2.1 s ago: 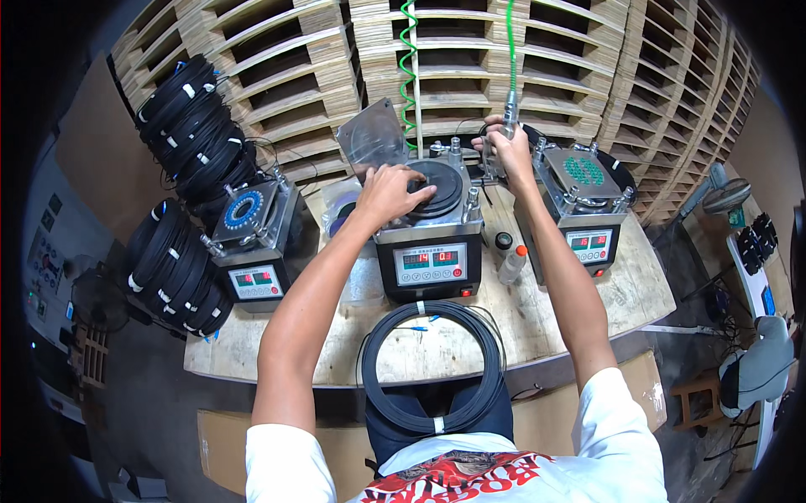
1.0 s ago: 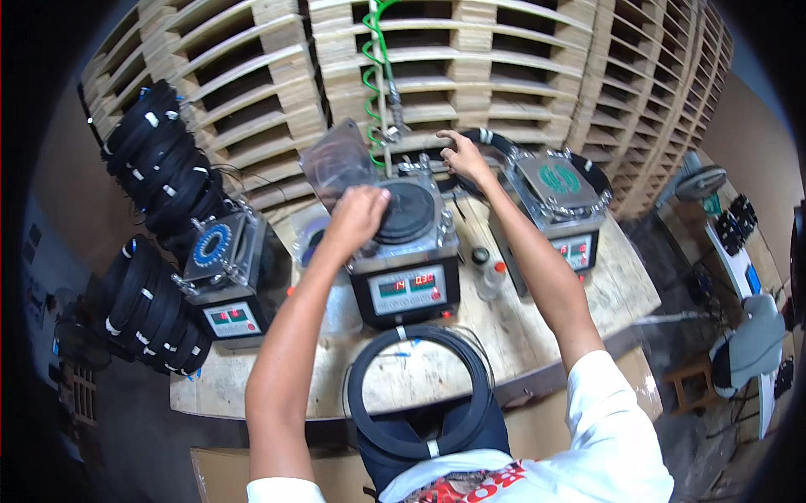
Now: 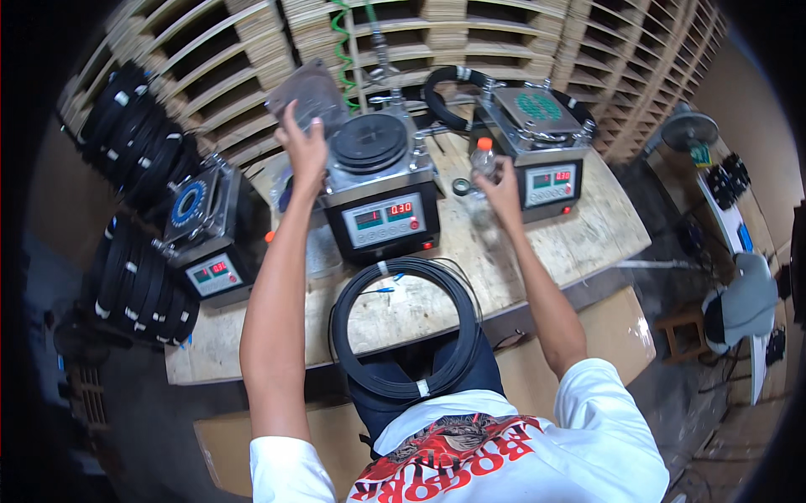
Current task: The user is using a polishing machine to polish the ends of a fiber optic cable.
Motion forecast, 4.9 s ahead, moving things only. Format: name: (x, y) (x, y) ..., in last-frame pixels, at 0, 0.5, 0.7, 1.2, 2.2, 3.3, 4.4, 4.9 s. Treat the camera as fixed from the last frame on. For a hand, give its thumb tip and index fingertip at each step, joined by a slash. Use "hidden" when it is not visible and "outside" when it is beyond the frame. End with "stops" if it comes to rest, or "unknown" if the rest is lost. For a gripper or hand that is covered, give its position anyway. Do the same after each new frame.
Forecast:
clear bottle with orange cap: (482, 166) (391, 124) (365, 132) (352, 108) (462, 136) (477, 216) stops
square metal fixture plate with green holders: (306, 98) (309, 98) (310, 99) (310, 99) (308, 100) (307, 104) (367, 110) (366, 125)
left hand: (320, 119)/(297, 100) (319, 120)/(304, 108) (315, 122)/(305, 110) (315, 127)/(305, 112) (307, 131)/(299, 114) (309, 140)/(297, 129) (329, 122)/(333, 138) (325, 121)/(324, 130)
right hand: (477, 175)/(491, 162) (429, 111)/(395, 105) (395, 109)/(368, 117) (367, 95)/(356, 96) (459, 146)/(464, 119) (306, 64)/(305, 63) (404, 95)/(406, 84) (404, 122)/(407, 108)

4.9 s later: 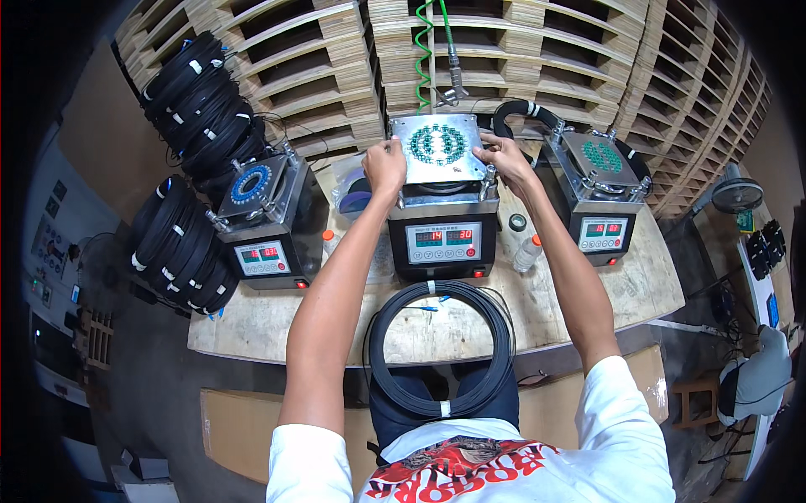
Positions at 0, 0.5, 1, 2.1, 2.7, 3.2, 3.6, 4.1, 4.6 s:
black fiber cable coil with blue connectors: (438, 350) (438, 350) (438, 350) (438, 350) (438, 350) (440, 348) (428, 353) (287, 337) (228, 238)
left hand: (399, 136)/(397, 143) (402, 138)/(397, 156) (403, 146)/(377, 128) (414, 124)/(412, 129) (399, 299)/(395, 281) (401, 316)/(387, 295) (389, 323)/(378, 298) (262, 300)/(248, 295) (206, 194)/(203, 185)
right hand: (475, 151)/(478, 137) (477, 157)/(480, 149) (475, 176)/(495, 146) (462, 123)/(459, 118) (512, 264)/(511, 262) (480, 311)/(491, 278) (467, 301)/(479, 279) (311, 262)/(329, 240) (258, 153)/(276, 151)

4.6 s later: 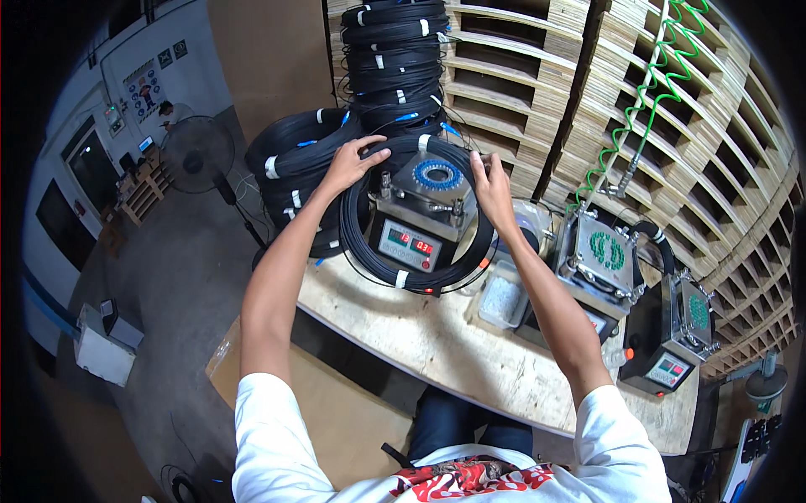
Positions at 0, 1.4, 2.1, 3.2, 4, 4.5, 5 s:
black fiber cable coil with blue connectors: (417, 214) (401, 190) (371, 184) (413, 210) stops
left hand: (392, 152)/(386, 139) (404, 147)/(414, 144) (409, 113)/(421, 114) (430, 139)/(436, 141) (433, 141)/(438, 142) (438, 149)/(438, 148) (441, 159)/(439, 155)
right hand: (477, 155)/(484, 161) (473, 162)/(478, 154) (471, 128)/(471, 117) (477, 166)/(476, 165) (473, 172)/(472, 167) (467, 176)/(467, 173) (476, 172)/(482, 172)

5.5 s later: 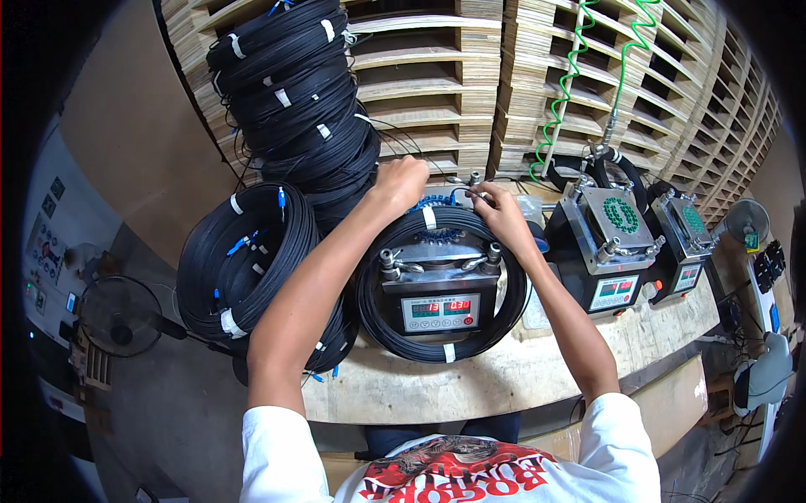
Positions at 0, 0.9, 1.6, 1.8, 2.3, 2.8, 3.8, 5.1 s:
left hand: (423, 193)/(417, 188) (439, 173)/(419, 184) (448, 178)/(440, 187) (441, 178)/(438, 185) (441, 178)/(441, 185) (437, 178)/(436, 185) (430, 181)/(422, 178) (378, 162)/(384, 168)
right hand: (478, 198)/(476, 191) (471, 163)/(476, 164) (477, 168)/(481, 176) (483, 168)/(485, 170) (479, 169)/(482, 175) (476, 160)/(476, 159) (501, 194)/(504, 178) (514, 201)/(513, 189)

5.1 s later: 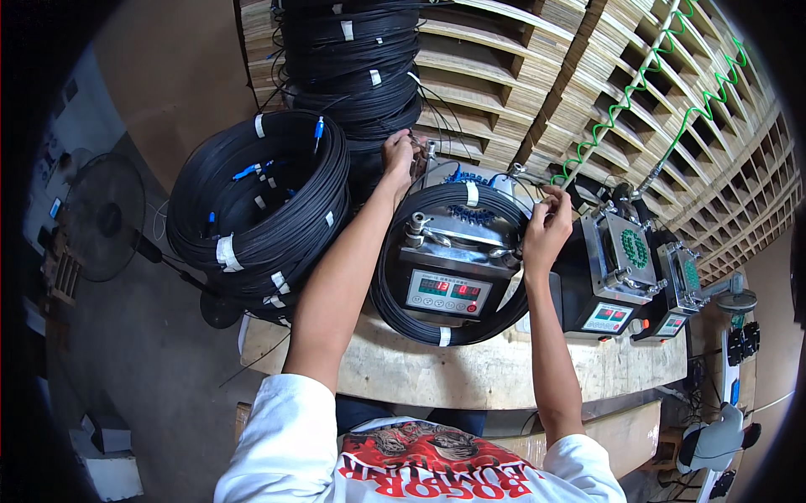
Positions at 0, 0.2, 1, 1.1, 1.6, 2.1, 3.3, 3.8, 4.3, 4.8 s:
left hand: (412, 124)/(415, 132) (418, 131)/(420, 141) (401, 188)/(403, 175) (420, 224)/(422, 205) (425, 243)/(411, 231) (400, 234)/(395, 229) (397, 233)/(392, 228) (392, 230)/(386, 217) (388, 228)/(381, 201) (390, 228)/(386, 203)
right hand: (547, 202)/(548, 191) (545, 203)/(545, 191) (545, 201)/(545, 192) (546, 200)/(546, 191) (547, 201)/(546, 195) (545, 201)/(544, 195) (543, 204)/(542, 196) (486, 278)/(498, 246) (517, 276)/(530, 274) (517, 270)/(525, 263)

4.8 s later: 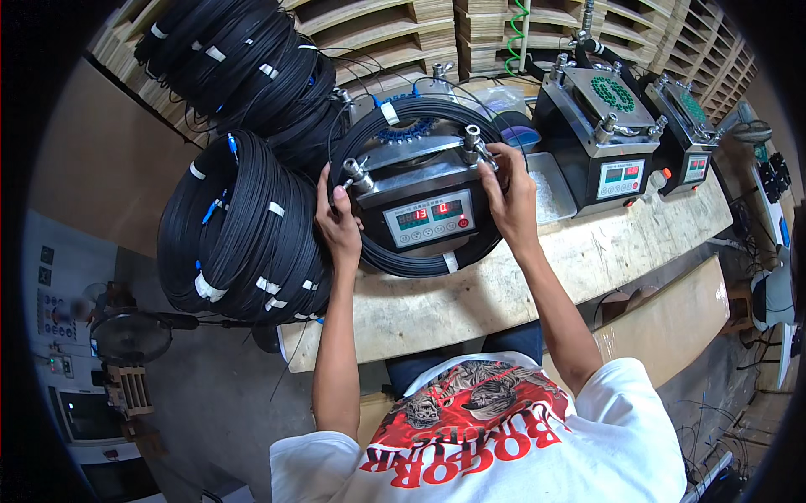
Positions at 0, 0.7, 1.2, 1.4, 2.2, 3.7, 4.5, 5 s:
left hand: (340, 186)/(334, 166) (342, 188)/(333, 166) (342, 190)/(337, 169) (342, 186)/(337, 165) (346, 185)/(336, 164) (344, 193)/(335, 186) (308, 90)/(309, 89) (337, 87)/(342, 104)
right hand: (486, 165)/(492, 155) (496, 150)/(501, 140) (500, 151)/(505, 151) (487, 170)/(500, 157) (464, 223)/(466, 212) (494, 154)/(504, 145) (492, 59)/(495, 70) (449, 61)/(451, 70)

